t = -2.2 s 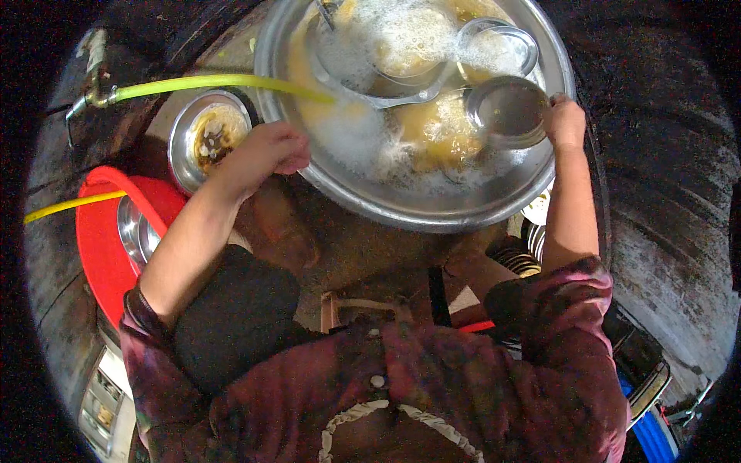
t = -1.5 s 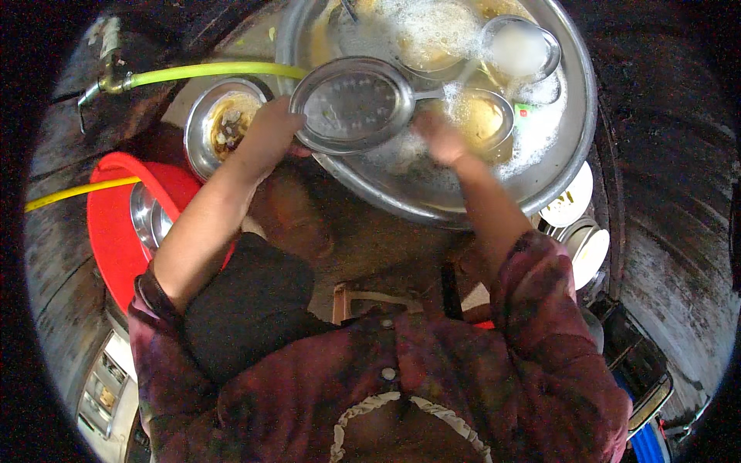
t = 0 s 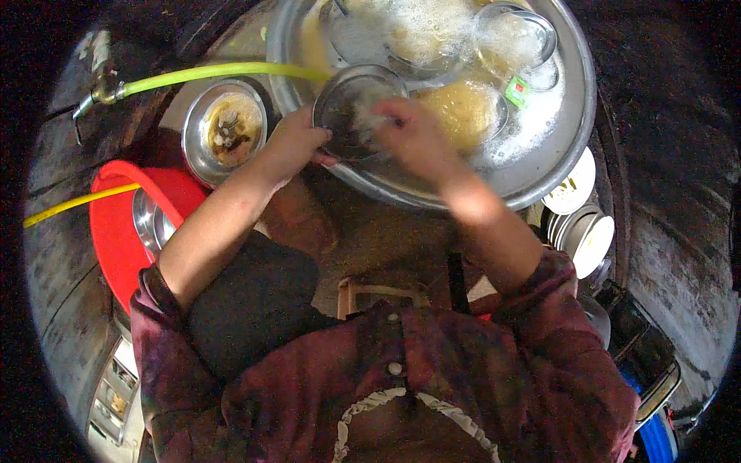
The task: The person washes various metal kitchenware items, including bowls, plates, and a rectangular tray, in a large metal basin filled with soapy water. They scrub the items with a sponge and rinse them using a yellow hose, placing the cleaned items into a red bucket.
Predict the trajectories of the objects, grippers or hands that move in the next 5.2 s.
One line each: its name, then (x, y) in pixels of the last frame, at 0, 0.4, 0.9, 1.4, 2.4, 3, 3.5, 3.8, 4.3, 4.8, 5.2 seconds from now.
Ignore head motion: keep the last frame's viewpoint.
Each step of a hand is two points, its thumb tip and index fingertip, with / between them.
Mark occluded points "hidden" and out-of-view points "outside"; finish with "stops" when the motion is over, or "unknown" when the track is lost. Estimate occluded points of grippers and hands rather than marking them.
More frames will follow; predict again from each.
oval steel plate: (359, 111) (367, 118) (389, 114) (344, 103) (162, 163) (171, 287) hidden hidden hidden hidden hidden
oval steel plate: (469, 113) (469, 113) (469, 113) (469, 113) (479, 109) (503, 98) (389, 79) (337, 96) (347, 103) (370, 120) (386, 133)
grey scrubbing cloth: (373, 119) (436, 106) (425, 123) (414, 141) hidden (426, 144) (426, 144) (401, 142) (351, 120) (447, 110) (442, 119)
left hand: (333, 131)/(344, 115) (335, 134)/(343, 126) (332, 145)/(348, 126) (311, 113)/(322, 102) (119, 222)/(121, 194) (131, 272)/(126, 272) (332, 99)/(341, 90) (304, 112)/(313, 101) (323, 119)/(330, 110) (325, 137)/(335, 120) (341, 163)/(359, 131)
right hand: (377, 128)/(375, 115) (424, 113)/(429, 106) (442, 88)/(430, 96) (413, 128)/(413, 128) (502, 118)/(501, 111) (544, 110)/(545, 107) (454, 95)/(455, 95) (409, 146)/(409, 140) (365, 142)/(358, 113) (443, 118)/(446, 110) (426, 119)/(422, 117)

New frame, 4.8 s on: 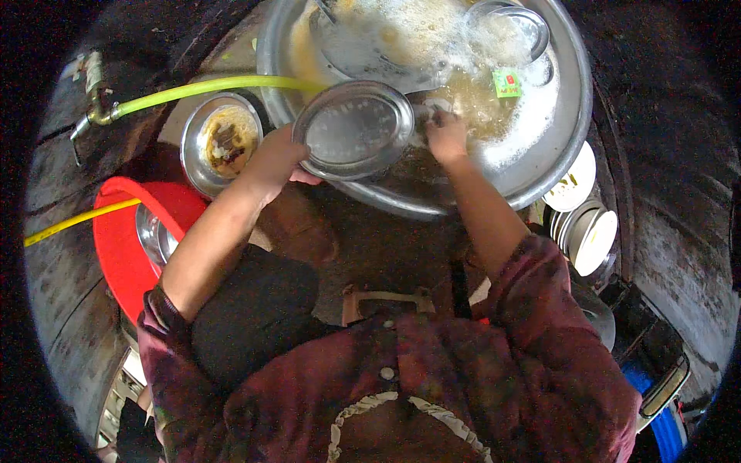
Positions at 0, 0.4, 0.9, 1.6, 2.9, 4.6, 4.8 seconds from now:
oval steel plate: (353, 130) (372, 140) (341, 117) (322, 116) (284, 105) (156, 257) hidden
rectangular steel tray: hidden hidden hidden hidden hidden (457, 67) (356, 61)
grey scrubbing cloth: (438, 111) (433, 120) (428, 131) (394, 133) (406, 128) hidden hidden
left hand: (314, 149)/(323, 131) (331, 174)/(346, 140) (301, 124)/(315, 114) (281, 133)/(295, 118) (250, 121)/(260, 103) (140, 242)/(141, 234) (244, 123)/(273, 112)
right hand: (434, 120)/(436, 112) (417, 122)/(413, 120) (437, 133)/(438, 130) (393, 130)/(398, 122) (446, 124)/(444, 125) (513, 91)/(513, 90) (412, 83)/(408, 72)

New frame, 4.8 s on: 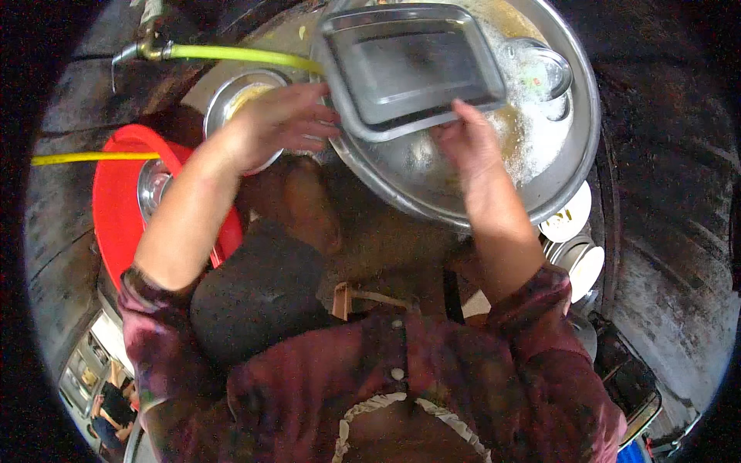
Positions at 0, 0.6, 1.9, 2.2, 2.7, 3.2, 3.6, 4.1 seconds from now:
rectangular steel tray: (410, 69) (364, 80) (391, 109) (386, 101) (400, 120) (389, 84) (378, 100) (400, 120)
grey scrubbing cloth: hidden (430, 154) (416, 113) (406, 115) (450, 129) (480, 141) (414, 113) (452, 105)
left hand: (311, 93)/(333, 92) (320, 111)/(329, 99) (351, 129)/(359, 117) (345, 122)/(351, 110) (349, 113)/(352, 80) (334, 87)/(346, 82) (337, 100)/(351, 85) (349, 116)/(363, 98)
right hand: (456, 101)/(450, 91) (432, 180)/(441, 177) (416, 108)/(415, 103) (391, 145)/(387, 133) (456, 142)/(453, 134) (477, 135)/(486, 132) (409, 140)/(411, 120) (446, 96)/(449, 94)

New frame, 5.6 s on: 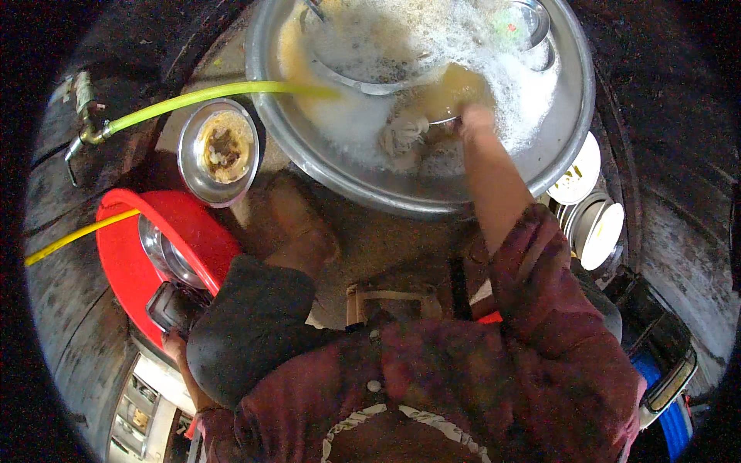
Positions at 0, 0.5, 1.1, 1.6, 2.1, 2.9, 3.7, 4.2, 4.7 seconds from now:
rectangular steel tray: (177, 309) (194, 296) hidden hidden hidden hidden hidden hidden hidden
oval steel plate: (446, 102) (481, 93) (387, 113) (377, 90) (298, 113) (364, 128) (363, 109) (386, 104) (241, 111)
oval steel plate: hidden hidden hidden (382, 84) (401, 61) (432, 25) stops
grey scrubbing cloth: (405, 134) (405, 134) (405, 134) (405, 134) (405, 134) (405, 134) (464, 148) (385, 127) hidden
left hand: (171, 321)/(168, 321) (179, 169)/(188, 156) (318, 119)/(309, 118) (319, 116)/(314, 121) (299, 114)/(304, 102) (328, 139)/(329, 125) (317, 113)/(331, 99) (332, 126)/(346, 114) (174, 176)/(180, 149)
right hand: (461, 113)/(467, 112) (512, 112)/(513, 112) (418, 133)/(419, 130) (425, 90)/(419, 90) (417, 144)/(416, 131) (442, 119)/(445, 115) (461, 142)/(461, 135) (344, 130)/(339, 102) (433, 90)/(434, 66)

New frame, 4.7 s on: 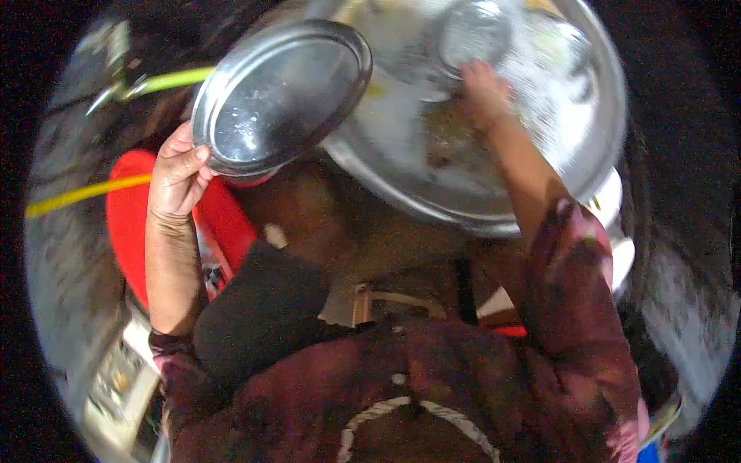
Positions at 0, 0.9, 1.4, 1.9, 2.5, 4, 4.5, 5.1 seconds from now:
oval steel plate: (281, 97) (184, 281) hidden hidden hidden hidden hidden hidden
oval steel plate: (475, 37) (457, 42) (482, 46) stops
oval steel plate: hidden hidden (489, 150) (442, 155) (381, 97) (395, 173) (281, 127) (148, 245)
grey scrubbing cloth: hidden hidden hidden hidden (467, 131) (394, 126) hidden hidden
large round steel bowl: (443, 44) (443, 44) (443, 44) (443, 44) (443, 44) (443, 44) (443, 44) (443, 61)
left hand: (201, 155)/(210, 128) (186, 268)/(187, 261) (235, 169)/(241, 137) (332, 148)/(338, 129) (336, 110)/(341, 110) (351, 152)/(360, 144) (201, 141)/(209, 127) (166, 280)/(171, 268)
right hand: (464, 102)/(468, 79) (454, 110)/(457, 81) (467, 138)/(469, 117) (464, 120)/(465, 117) (472, 127)/(474, 122) (403, 148)/(395, 133) (457, 120)/(460, 100) (479, 140)/(472, 125)

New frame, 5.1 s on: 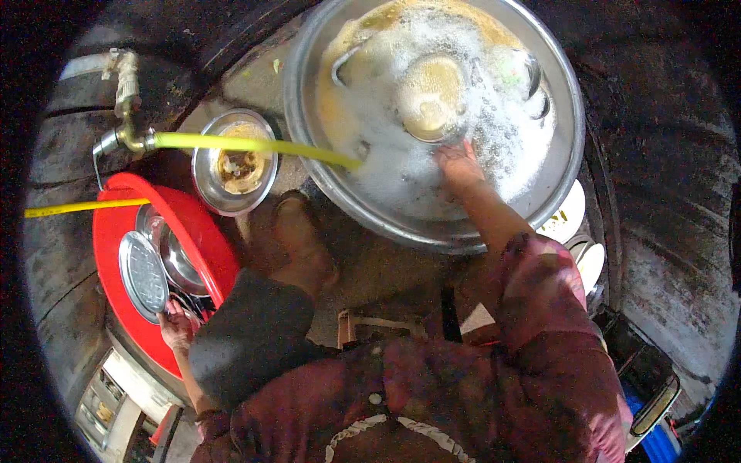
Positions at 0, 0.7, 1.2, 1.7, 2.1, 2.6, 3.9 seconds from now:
oval steel plate: (144, 275) (165, 300) hidden hidden hidden hidden hidden
yellow-green hose: (257, 145) (257, 145) (272, 177) (274, 166) (270, 157) (278, 135) (273, 120)
large round steel bowl: (411, 102) (424, 137) (419, 131) (413, 123) (443, 140) (490, 147) (470, 166)
rectangular steel tray: (365, 72) (365, 72) (365, 72) (365, 72) (365, 72) (365, 72) (460, 148)
left hand: (162, 310)/(167, 299) (172, 282)/(172, 277) (250, 156)/(253, 161) (240, 149)/(244, 153) (220, 139)/(226, 141) (188, 132)/(203, 135) (290, 169)/(312, 165)
right hand: (448, 168)/(441, 155) (450, 182)/(452, 175) (458, 176)/(459, 171) (452, 166)/(470, 150) (501, 143)/(512, 135) (548, 158)/(554, 157) (499, 138)/(497, 137)

